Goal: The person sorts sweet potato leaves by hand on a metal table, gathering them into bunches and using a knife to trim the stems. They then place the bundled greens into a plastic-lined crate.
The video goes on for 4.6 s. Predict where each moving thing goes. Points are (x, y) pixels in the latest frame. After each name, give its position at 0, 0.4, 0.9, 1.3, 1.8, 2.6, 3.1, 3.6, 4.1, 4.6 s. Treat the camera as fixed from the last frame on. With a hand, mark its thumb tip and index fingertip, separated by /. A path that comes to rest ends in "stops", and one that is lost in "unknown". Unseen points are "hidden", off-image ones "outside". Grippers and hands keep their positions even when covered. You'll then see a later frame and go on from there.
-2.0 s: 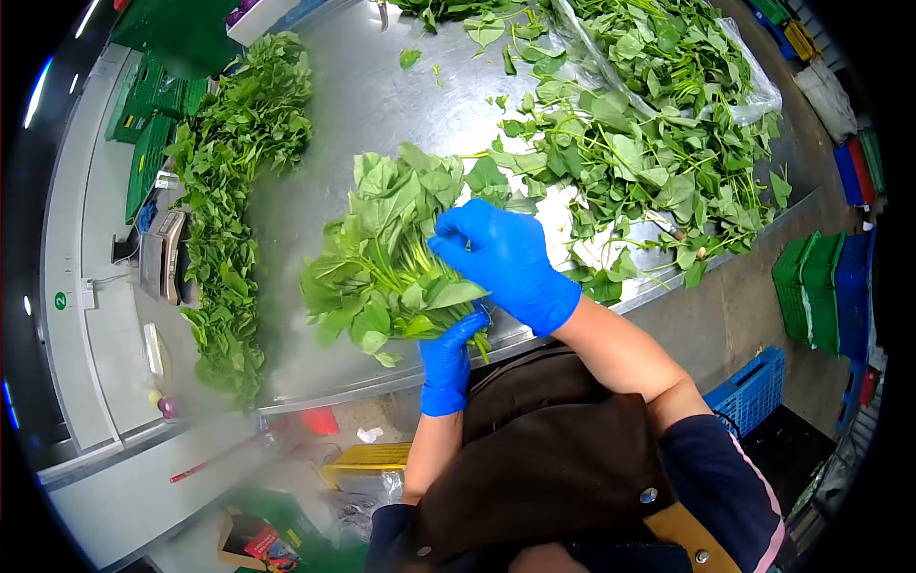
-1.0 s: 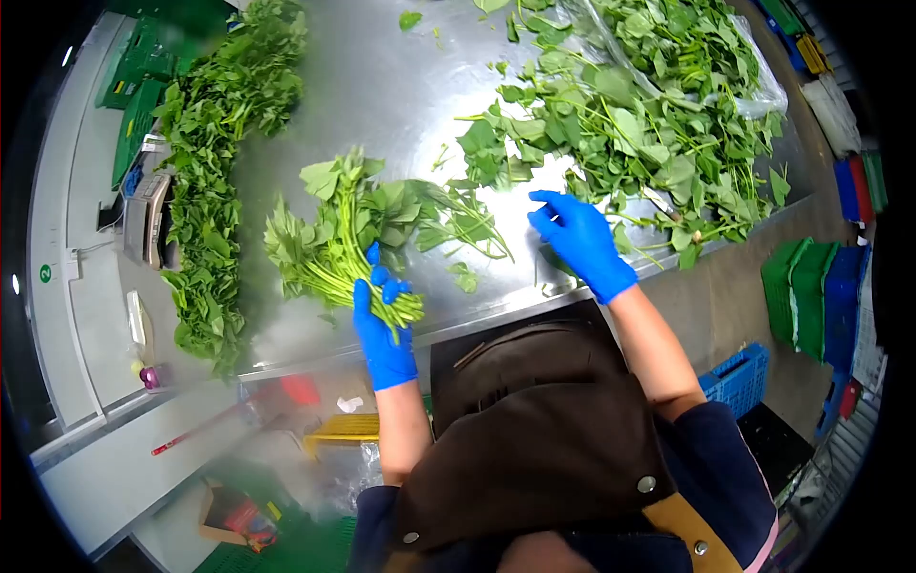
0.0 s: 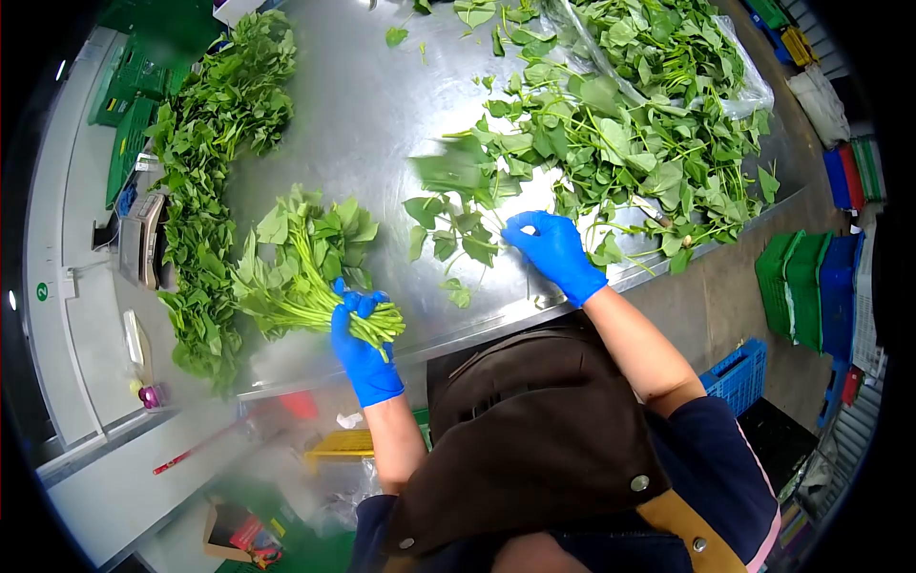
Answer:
bunch of sweet potato leaves: (312, 275) (316, 249) (345, 248) (343, 251) (330, 273) (321, 275) (354, 247) (289, 279) (310, 285) (320, 266)
left hand: (342, 307)/(339, 283) (403, 275)/(380, 257) (427, 280)/(399, 259) (434, 285)/(404, 258) (364, 285)/(364, 267) (371, 297)/(367, 285) (421, 286)/(408, 266) (314, 305)/(315, 287) (338, 302)/(339, 287) (375, 284)/(377, 280)
right hand: (512, 235)/(514, 227) (483, 248)/(489, 236) (446, 294)/(446, 281) (434, 266)/(429, 258) (577, 160)/(540, 154) (505, 227)/(500, 228) (460, 300)/(456, 281) (497, 224)/(503, 190) (500, 263)/(504, 249) (483, 222)/(483, 212)

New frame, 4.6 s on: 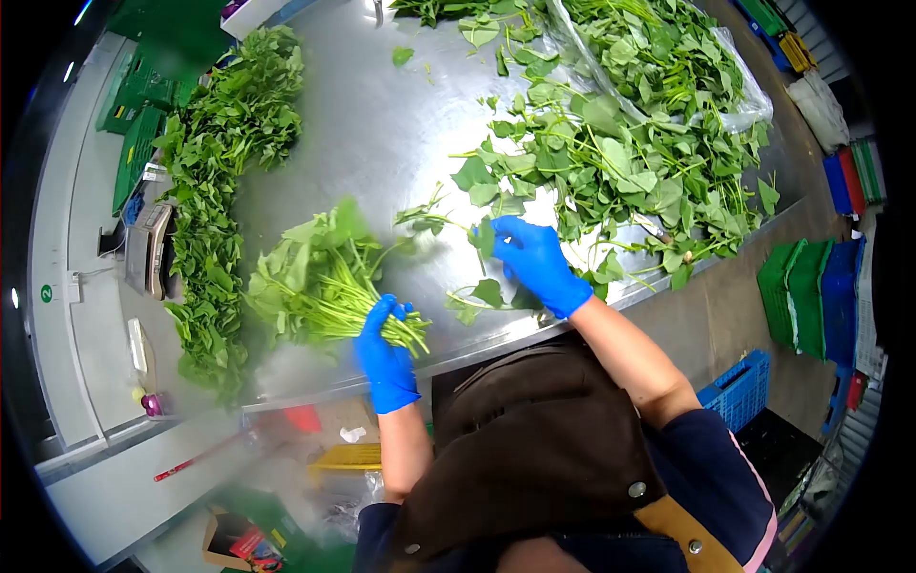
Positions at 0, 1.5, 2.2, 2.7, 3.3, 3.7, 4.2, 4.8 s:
bunch of sweet potato leaves: (329, 284) (370, 265) (343, 279) (360, 262) (354, 267) (373, 265) (309, 244) (475, 253)
left hand: (383, 302)/(385, 298) (440, 295)/(417, 275) (403, 290)/(393, 280) (428, 286)/(410, 274) (434, 294)/(420, 277) (447, 302)/(427, 281) (432, 291)/(413, 266) (420, 310)/(427, 287)
right hand: (488, 243)/(488, 233) (456, 286)/(449, 277) (505, 270)/(482, 268) (464, 264)/(451, 263) (491, 269)/(481, 285) (484, 302)/(482, 314) (572, 194)/(531, 180) (562, 198)/(509, 191)

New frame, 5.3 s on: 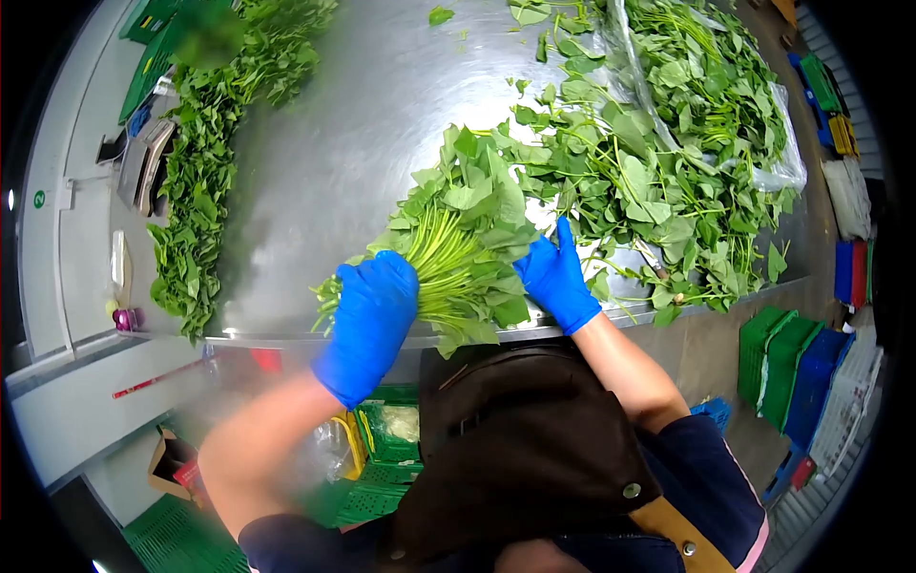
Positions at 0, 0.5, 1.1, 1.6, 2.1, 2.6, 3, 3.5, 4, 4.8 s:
bunch of sweet potato leaves: (447, 251) (440, 309) (419, 359) (317, 231) (320, 241) (312, 246) (287, 249) (270, 242) (264, 274) (272, 86)
left hand: (381, 275)/(386, 276) (360, 290)/(374, 267) (334, 319)/(366, 308) (348, 299)/(358, 249) (328, 312)/(350, 274) (349, 317)/(355, 282) (333, 294)/(327, 282) (292, 293)/(300, 278) (249, 343)/(254, 334) (261, 315)/(252, 304)
right hand: (563, 217)/(513, 215) (527, 161)/(521, 117) (388, 215)/(381, 222) (416, 218)/(403, 206) (364, 288)/(361, 262) (464, 189)/(450, 177) (476, 209)/(472, 175) (311, 333)/(258, 322) (250, 317)/(218, 318) (247, 93)/(237, 90)

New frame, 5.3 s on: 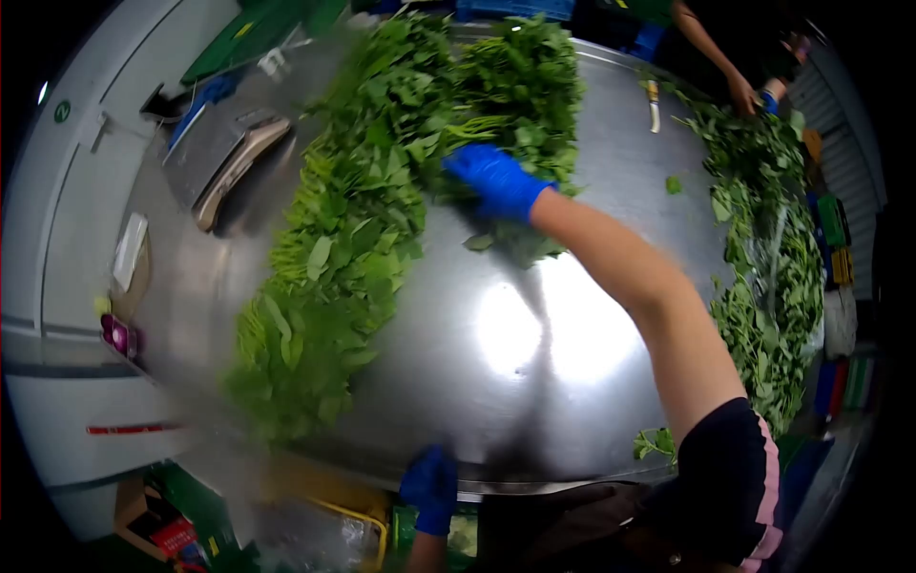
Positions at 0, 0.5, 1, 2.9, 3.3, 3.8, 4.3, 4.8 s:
curved knife with wooden handle: (750, 417) (750, 417) (750, 417) (774, 370) (806, 382) (826, 372) (835, 367) (796, 379)
pile of loose leaves and trimmings: (759, 351) (759, 351) (759, 351) (757, 370) (796, 371) (818, 350) hidden hidden
left hand: (445, 460)/(439, 452) (480, 455)/(457, 438) (674, 468)/(676, 416) (754, 430)/(769, 396) (797, 407)/(802, 391) (824, 364)/(833, 350) (821, 373)/(823, 368) (815, 322)/(827, 294)
right hand: (476, 197)/(448, 163) (590, 421)/(585, 395) (738, 429)/(744, 413) (784, 389)/(782, 377) (809, 390)/(807, 388) (827, 371)/(824, 367) (836, 368)/(837, 362) (812, 387)/(815, 377)

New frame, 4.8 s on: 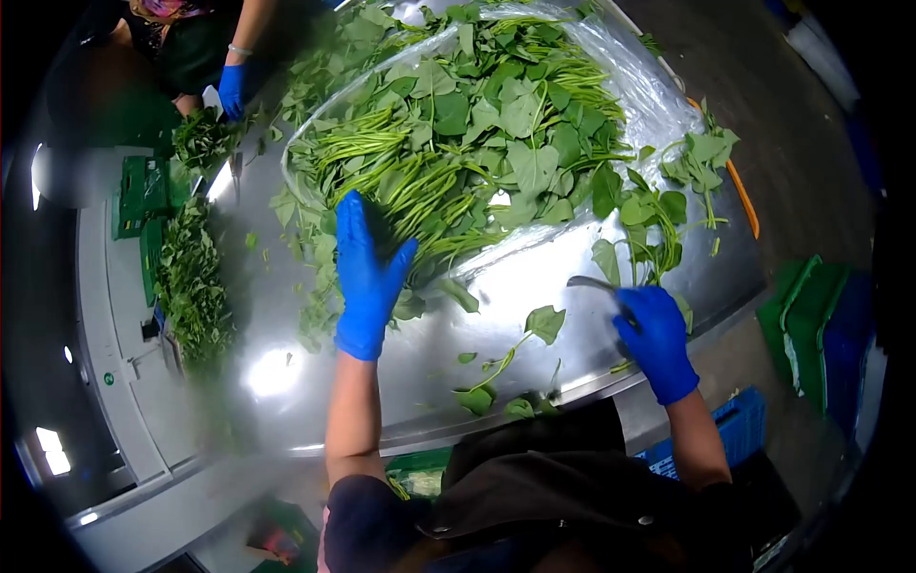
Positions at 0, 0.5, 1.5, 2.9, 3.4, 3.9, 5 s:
curved knife with wooden handle: (604, 288) (633, 299) stops
bunch of long-stemmed sweet potato leaves: (394, 186) (394, 186) (370, 210) (342, 212) (318, 212) (296, 205) (334, 401)
small handful of sweet potato stems: hidden hidden hidden hidden hidden (417, 241) (419, 262)
left hand: (410, 242)/(356, 195) (399, 226)/(346, 176) (368, 164)/(355, 141) (334, 209)/(305, 156) (315, 215)/(284, 173) (306, 209)/(286, 187) (349, 402)/(340, 386)
right hand: (616, 316)/(617, 292) (465, 213)/(431, 163) (421, 198)/(392, 154) (388, 248)/(369, 230) (355, 201)/(357, 172) (313, 243)/(310, 189) (458, 256)/(458, 244)

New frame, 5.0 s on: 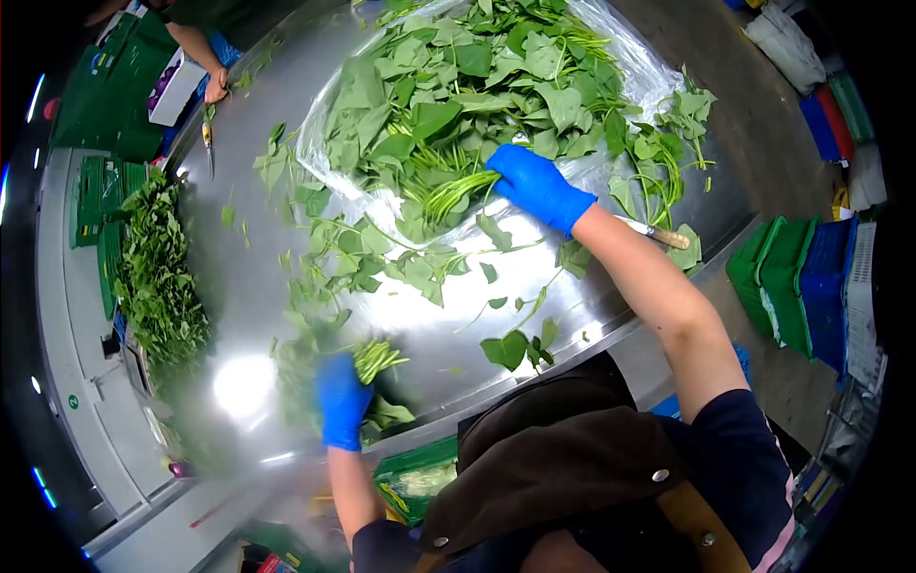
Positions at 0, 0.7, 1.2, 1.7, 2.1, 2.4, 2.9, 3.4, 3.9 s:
bunch of long-stemmed sweet potato leaves: (341, 380) (333, 386) (324, 394) (324, 392) (325, 394) (324, 391) (324, 390) (328, 379) (333, 379)
small handful of sweet potato stems: (447, 198) (337, 266) (309, 367) hidden hidden hidden hidden hidden hidden
left hand: (362, 377)/(350, 358) (375, 379)/(357, 351) (374, 382)/(363, 362) (378, 371)/(343, 352) (384, 370)/(350, 343) (384, 370)/(351, 343) (392, 378)/(350, 343) (388, 376)/(365, 351) (377, 373)/(363, 358)
right hand: (494, 184)/(494, 172) (365, 258)/(371, 235) (336, 346)/(340, 340) (356, 362)/(351, 352) (371, 369)/(363, 361) (379, 372)/(374, 365) (379, 362)/(379, 359) (391, 356)/(385, 346) (660, 240)/(655, 220)

